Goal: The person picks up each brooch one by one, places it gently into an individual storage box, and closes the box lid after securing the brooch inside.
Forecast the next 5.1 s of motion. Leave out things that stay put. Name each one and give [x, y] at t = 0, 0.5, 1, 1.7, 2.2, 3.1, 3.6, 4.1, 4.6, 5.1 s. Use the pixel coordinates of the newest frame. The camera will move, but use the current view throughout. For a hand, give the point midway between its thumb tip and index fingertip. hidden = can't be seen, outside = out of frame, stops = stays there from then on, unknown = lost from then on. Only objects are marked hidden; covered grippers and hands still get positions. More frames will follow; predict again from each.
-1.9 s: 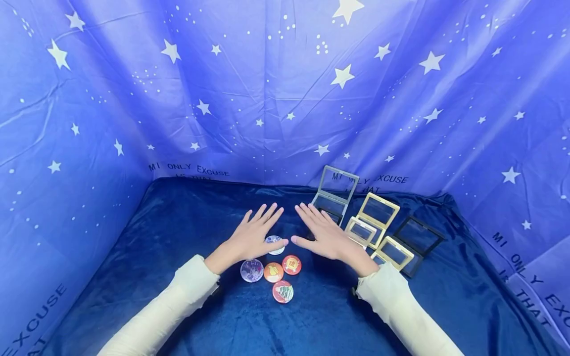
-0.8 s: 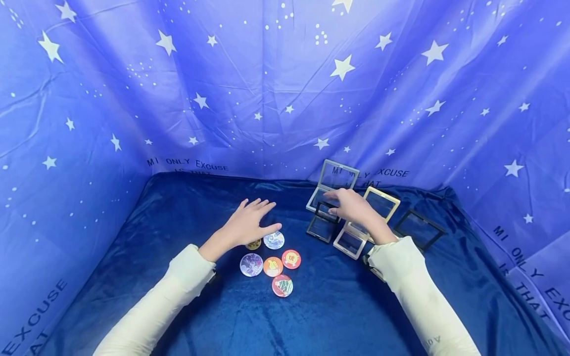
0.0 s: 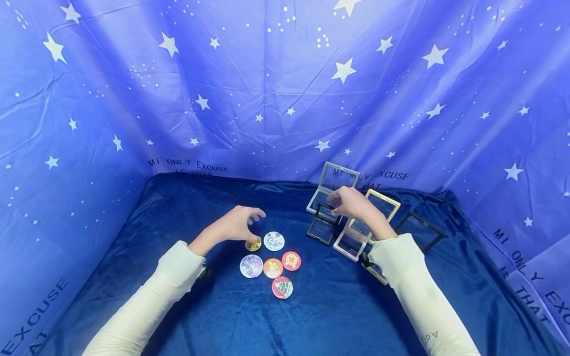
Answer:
small gold round brooch: [253, 243] [253, 243] [253, 243] [254, 241] [254, 241] [259, 229] [274, 223] [286, 225] [291, 227] [296, 228]
small black hinged display box: [323, 224] [323, 224] [324, 225] [323, 225] [319, 222] [302, 224] [298, 226] stops
left hand: [270, 229] [263, 241] [262, 244] [263, 245] [262, 245] [267, 233] [285, 228] [296, 229] [302, 230] [307, 231]
right hand: [336, 207] [338, 209] [338, 210] [338, 208] [332, 206] [314, 208] stops

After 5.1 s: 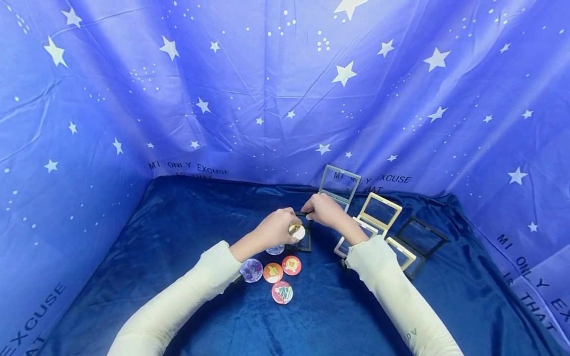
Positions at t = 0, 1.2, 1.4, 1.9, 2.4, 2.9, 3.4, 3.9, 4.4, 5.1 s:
left hand: [307, 234] [309, 240] [307, 241] [307, 239] [307, 243] [308, 244] [308, 243] [309, 242] [310, 241] [306, 209]

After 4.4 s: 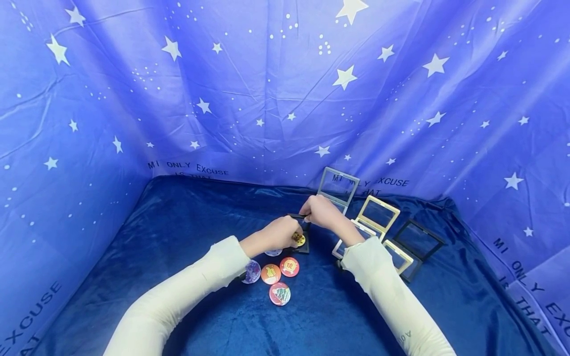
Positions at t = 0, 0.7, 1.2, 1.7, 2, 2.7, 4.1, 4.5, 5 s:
left hand: [308, 243] [305, 210] [300, 213] [301, 217] [301, 217] [301, 218] [300, 226] [300, 229] [299, 232]
right hand: [310, 218] [312, 213] [314, 216] [314, 220] [313, 220] [313, 220] [318, 227] [312, 231] [310, 234]

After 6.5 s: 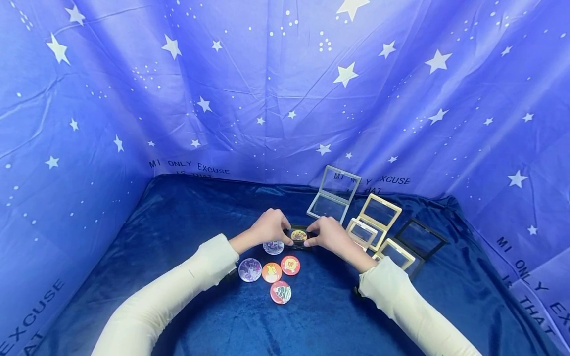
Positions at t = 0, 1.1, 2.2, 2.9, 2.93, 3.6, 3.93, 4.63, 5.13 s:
right hand: [312, 239] [314, 243] [314, 244] [314, 243] [314, 243] [334, 213] [351, 209] [374, 224] [379, 232]

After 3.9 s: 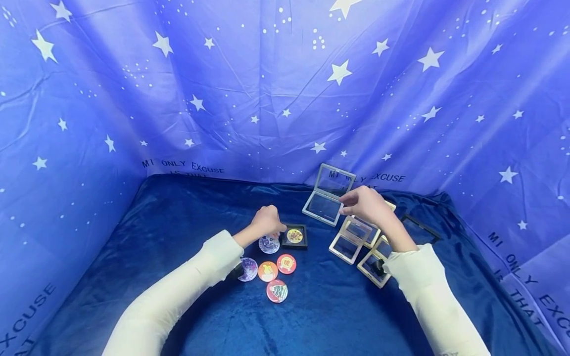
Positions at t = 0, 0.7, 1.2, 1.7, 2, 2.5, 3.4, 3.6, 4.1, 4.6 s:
small gold round brooch: [295, 235] [295, 235] [295, 236] [294, 234] [293, 231] [279, 212] [233, 200] [224, 202] [211, 205] [201, 208]
small black hinged display box: [295, 236] [295, 236] [295, 237] [294, 235] [293, 232] [278, 212] [232, 200] [224, 202] [211, 205] [201, 208]
small white hinged display box: [352, 239] [352, 239] [351, 240] [351, 239] [350, 239] [350, 239] [339, 221] [332, 215] [316, 216] [308, 222]
left hand: [289, 232] [290, 233] [290, 234] [291, 234] [289, 231] [276, 212] [228, 197] [220, 198] [206, 202] [196, 204]
right hand: [346, 207] [369, 222] [374, 230] [374, 232] [374, 232] [374, 230] [362, 208] [355, 201] [337, 200] [327, 206]

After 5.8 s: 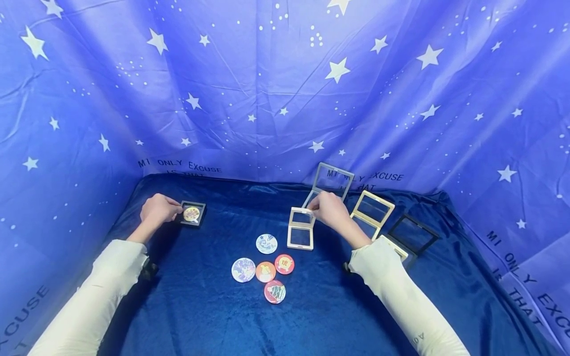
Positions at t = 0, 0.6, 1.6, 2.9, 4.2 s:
left hand: [187, 209] [185, 211] [181, 212] [255, 196] [299, 261]

